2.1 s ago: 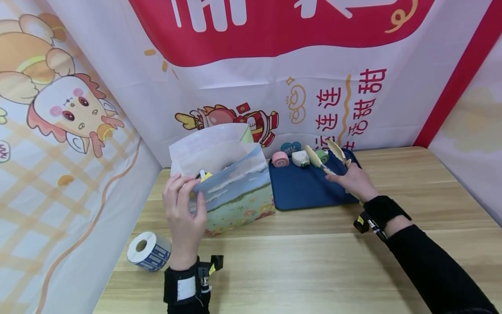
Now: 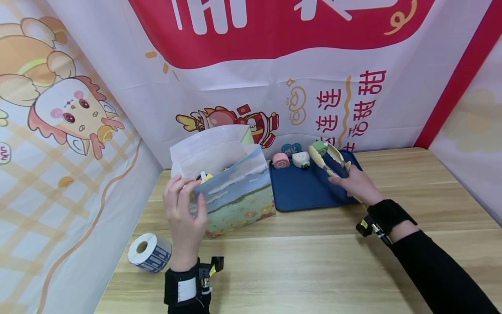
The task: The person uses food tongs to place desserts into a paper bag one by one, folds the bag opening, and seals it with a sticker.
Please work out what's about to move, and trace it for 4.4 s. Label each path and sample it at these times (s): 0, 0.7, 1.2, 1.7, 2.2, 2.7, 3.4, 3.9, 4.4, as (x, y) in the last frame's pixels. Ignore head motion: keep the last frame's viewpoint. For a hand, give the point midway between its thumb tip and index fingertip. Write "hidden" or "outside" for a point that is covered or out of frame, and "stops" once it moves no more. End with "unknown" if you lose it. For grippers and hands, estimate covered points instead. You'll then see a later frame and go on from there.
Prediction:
cream-tipped metal tongs: (336, 167) (324, 160) (316, 157) (307, 153) (288, 149) (266, 161) (276, 156) (303, 146) (311, 158)
green roll cake: (319, 149) (303, 137) (292, 131) (279, 124) (254, 120) (230, 137) hidden hidden hidden
right hand: (333, 173) (321, 169) (314, 162) (304, 160) (289, 165) (269, 175) (279, 171) (302, 158) (307, 166)

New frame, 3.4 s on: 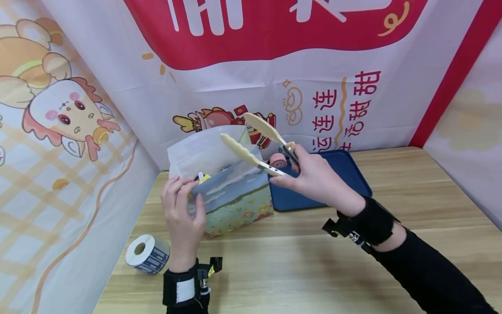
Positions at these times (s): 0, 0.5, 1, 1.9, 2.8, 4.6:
cream-tipped metal tongs: (273, 156) (300, 146) (308, 158) (303, 167) (303, 170) (296, 174)
right hand: (277, 171) (298, 158) (304, 165) (302, 169) (302, 173) (291, 183)

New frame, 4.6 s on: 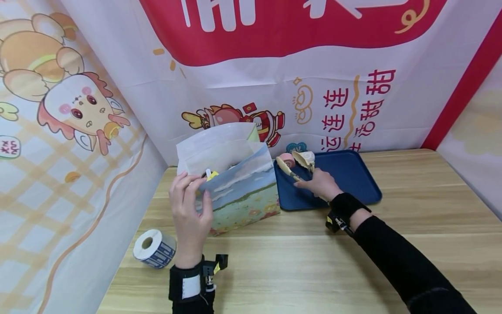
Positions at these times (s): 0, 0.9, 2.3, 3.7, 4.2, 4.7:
cream-tipped metal tongs: (304, 174) (306, 171) (288, 143) (274, 165) (303, 145) (317, 145)
pink roll cake: (287, 160) (288, 156) (253, 120) hidden hidden hidden
right hand: (299, 182) (302, 177) (291, 158) (284, 177) (304, 161) (316, 157)

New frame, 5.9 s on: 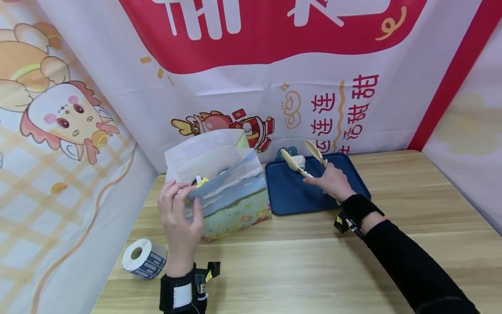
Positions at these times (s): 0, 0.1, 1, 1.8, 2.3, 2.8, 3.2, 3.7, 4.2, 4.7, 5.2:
cream-tipped metal tongs: (312, 167) (312, 167) (310, 176) (312, 176) (311, 169) (305, 157) (299, 152) (282, 148) (260, 159) (254, 162) (280, 154)
white roll cake: (298, 162) (298, 162) (298, 162) (297, 161) (293, 153) (284, 137) (273, 127) (251, 121) (226, 134) (222, 146) hidden
right hand: (313, 171) (312, 172) (311, 181) (312, 185) (311, 178) (305, 165) (298, 162) (284, 163) (267, 172) (261, 174) (282, 168)

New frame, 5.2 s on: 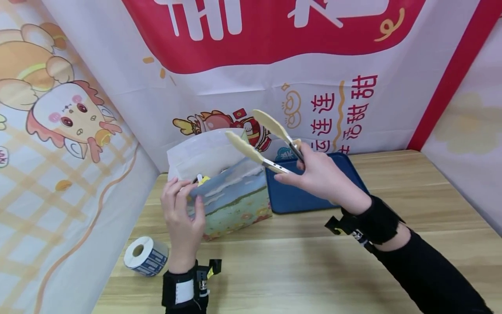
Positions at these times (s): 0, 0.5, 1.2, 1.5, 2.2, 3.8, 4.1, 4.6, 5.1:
cream-tipped metal tongs: (278, 153) (320, 153) (345, 164) (355, 168) (381, 179) (398, 201) stops
left hand: (194, 191) (194, 190) (193, 190) (194, 190) (194, 190) (189, 186) (179, 183) (172, 170) (181, 169)
right hand: (281, 167) (320, 166) (341, 177) (351, 182) (375, 193) (375, 172) (312, 156) (246, 153) (235, 155)

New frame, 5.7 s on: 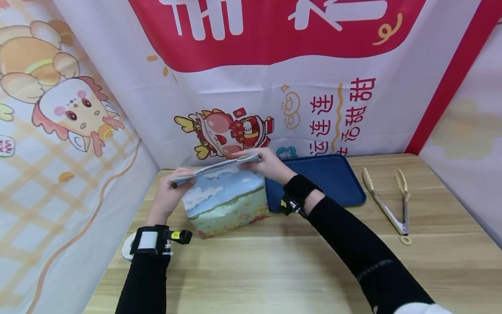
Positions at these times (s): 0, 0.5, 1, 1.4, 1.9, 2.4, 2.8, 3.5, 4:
roll of blue stickers: (128, 247) (128, 247) (128, 247) (128, 247) (128, 247) (144, 249) (145, 249) (171, 242) (209, 236)
left hand: (194, 177) (195, 186) (197, 197) (196, 194) (179, 201) (145, 243) (141, 240) (167, 236) (203, 228)
right hand: (234, 162) (243, 170) (241, 172) (244, 167) (245, 167) (246, 168) (244, 170) (248, 176) (250, 190)

